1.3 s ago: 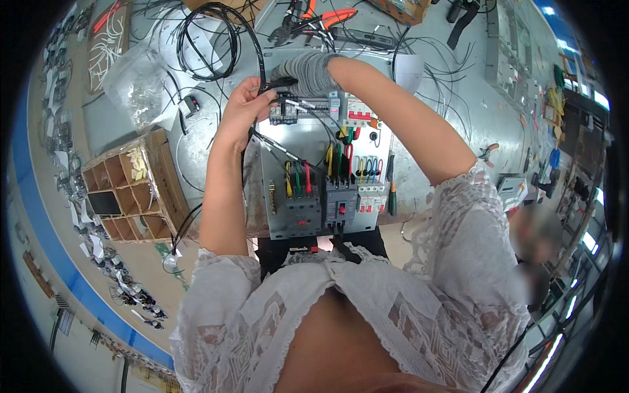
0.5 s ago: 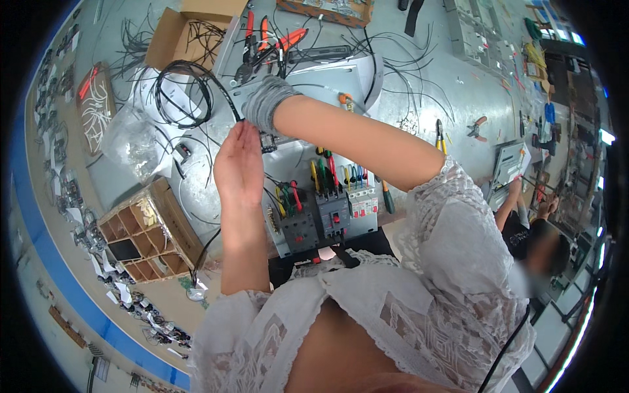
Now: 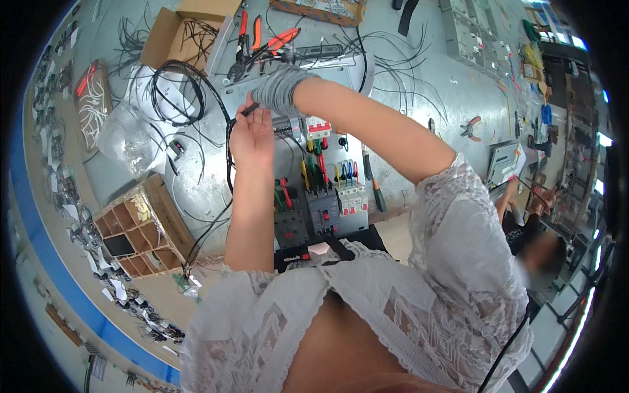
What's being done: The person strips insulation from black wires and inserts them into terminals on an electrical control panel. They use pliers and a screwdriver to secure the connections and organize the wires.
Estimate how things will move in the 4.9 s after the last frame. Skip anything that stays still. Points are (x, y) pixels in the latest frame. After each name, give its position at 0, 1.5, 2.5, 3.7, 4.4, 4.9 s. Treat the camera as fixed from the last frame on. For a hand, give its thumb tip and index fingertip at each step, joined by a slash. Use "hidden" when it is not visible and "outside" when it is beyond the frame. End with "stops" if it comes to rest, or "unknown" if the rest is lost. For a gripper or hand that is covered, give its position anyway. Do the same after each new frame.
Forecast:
left hand: (236, 114)/(243, 106) (248, 111)/(254, 108) (237, 113)/(244, 109) (240, 114)/(250, 108) (252, 116)/(256, 107) (249, 115)/(257, 108)
right hand: (260, 114)/(254, 107) (302, 68)/(302, 64) (298, 106)/(295, 97) (350, 27)/(359, 30) (332, 87)/(329, 82) (285, 101)/(282, 97)

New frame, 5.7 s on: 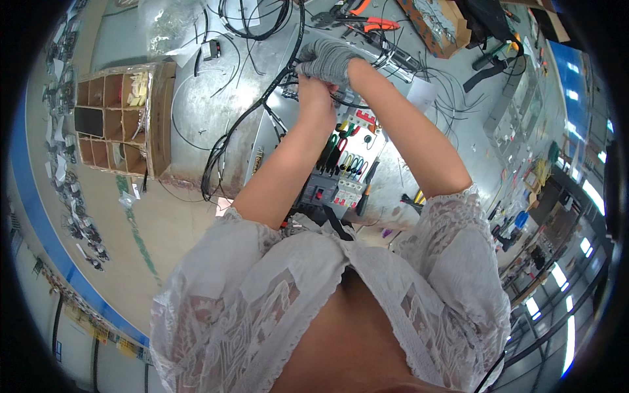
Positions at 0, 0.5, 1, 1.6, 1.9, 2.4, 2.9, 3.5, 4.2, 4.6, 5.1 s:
black wire harness: (291, 67) (287, 68) (290, 64) (292, 62) (288, 64) (287, 65) (287, 59) (284, 63) (288, 65) (281, 62) (279, 61)
left hand: (323, 70)/(321, 63) (311, 71)/(315, 69) (305, 72)/(315, 68) (305, 70)/(312, 68) (302, 66)/(311, 69) (303, 70)/(309, 71) (302, 66)/(310, 66) (303, 67)/(303, 55) (300, 66)/(307, 58) (300, 64)/(303, 53) (288, 63)/(298, 51)
right hand: (302, 67)/(307, 65) (317, 66)/(311, 58) (316, 61)/(313, 57) (317, 68)/(318, 62) (312, 65)/(317, 61) (312, 65)/(317, 58) (312, 59)/(316, 53) (320, 60)/(323, 54) (316, 70)/(320, 62) (316, 63)/(308, 55) (312, 64)/(308, 60)

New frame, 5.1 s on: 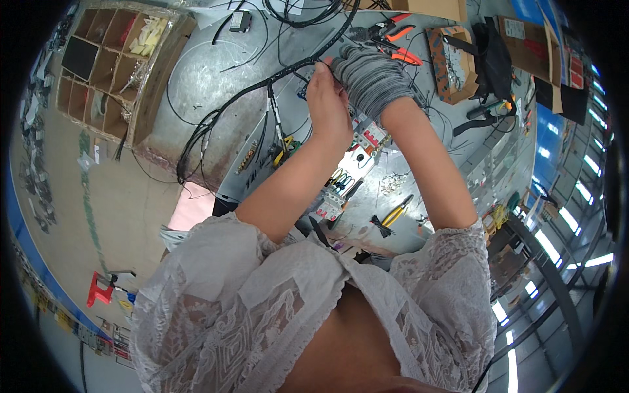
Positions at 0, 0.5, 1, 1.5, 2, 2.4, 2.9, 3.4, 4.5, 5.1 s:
left hand: (324, 65)/(336, 57) (328, 65)/(331, 76) (324, 70)/(327, 71) (324, 71)/(327, 70) (320, 67)/(321, 71) (316, 67)/(316, 68) (318, 65)/(318, 67) (319, 63)/(323, 69) stops
right hand: (347, 74)/(343, 69) (342, 68)/(344, 62) (338, 67)/(343, 61) (338, 78)/(340, 73) (340, 70)/(340, 59) (343, 68)/(344, 60) (347, 64)/(350, 59) (344, 63)/(345, 56) (339, 70)/(341, 62) (335, 72)/(337, 67)

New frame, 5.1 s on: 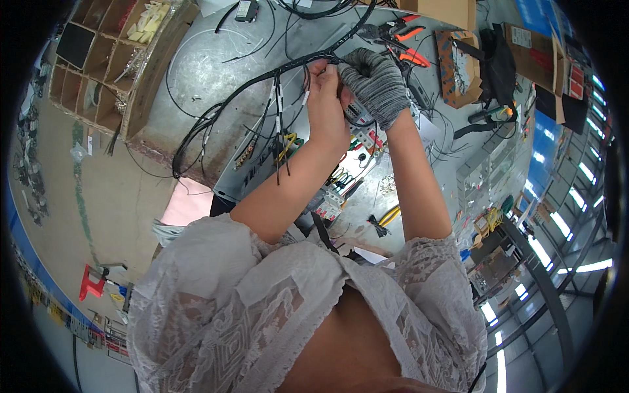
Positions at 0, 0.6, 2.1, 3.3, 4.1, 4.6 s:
left hand: (330, 68)/(333, 66) (330, 65)/(333, 67) (331, 61)/(331, 64) (347, 72)/(338, 64) (337, 62)/(342, 68) (338, 58)/(340, 60)
right hand: (344, 69)/(346, 64) (345, 70)/(347, 68) (342, 68)/(338, 64) (352, 70)/(348, 64) (349, 70)/(351, 64) (353, 89)/(357, 81)

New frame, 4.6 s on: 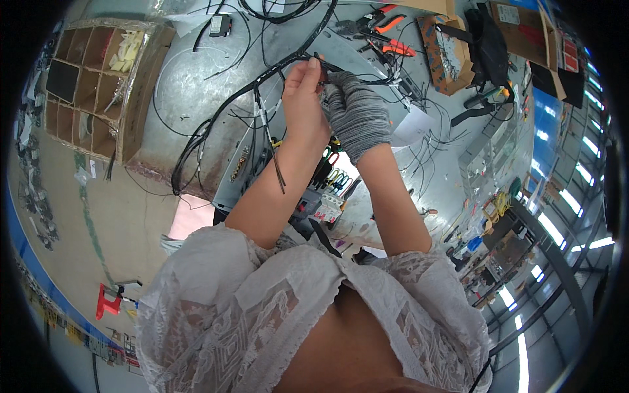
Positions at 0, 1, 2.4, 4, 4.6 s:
black wire harness: (300, 54) (297, 54) (285, 52) (286, 54) (291, 55)
left hand: (312, 61)/(315, 62) (307, 63)/(315, 64) (295, 58)/(307, 62) (304, 63)/(306, 69) (332, 90)/(327, 92)
right hand: (332, 90)/(336, 81) (349, 68)/(356, 63) (310, 42)/(304, 36) (317, 64)/(317, 55) (323, 65)/(323, 58)

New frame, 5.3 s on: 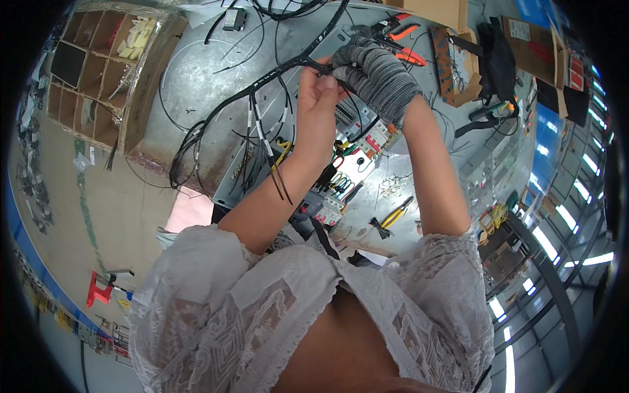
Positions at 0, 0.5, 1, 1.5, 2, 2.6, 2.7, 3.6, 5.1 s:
black wire harness: (303, 59) (301, 56) (307, 51) (313, 51) (310, 49) (313, 52) (308, 58) (298, 48) (294, 53)
left hand: (335, 76)/(333, 59) (336, 78)/(334, 69) (336, 79)/(339, 63) (341, 90)/(334, 55) (341, 92)/(328, 60) (361, 107)/(349, 110) (379, 137)/(367, 134) (322, 78)/(330, 56) (327, 87)/(331, 70)
right hand: (346, 65)/(341, 56) (343, 74)/(342, 65) (346, 74)/(345, 62) (341, 81)/(337, 74) (329, 68)/(328, 59) (333, 67)/(339, 60) (327, 74)/(332, 67) (333, 63)/(333, 54) (339, 77)/(337, 74)

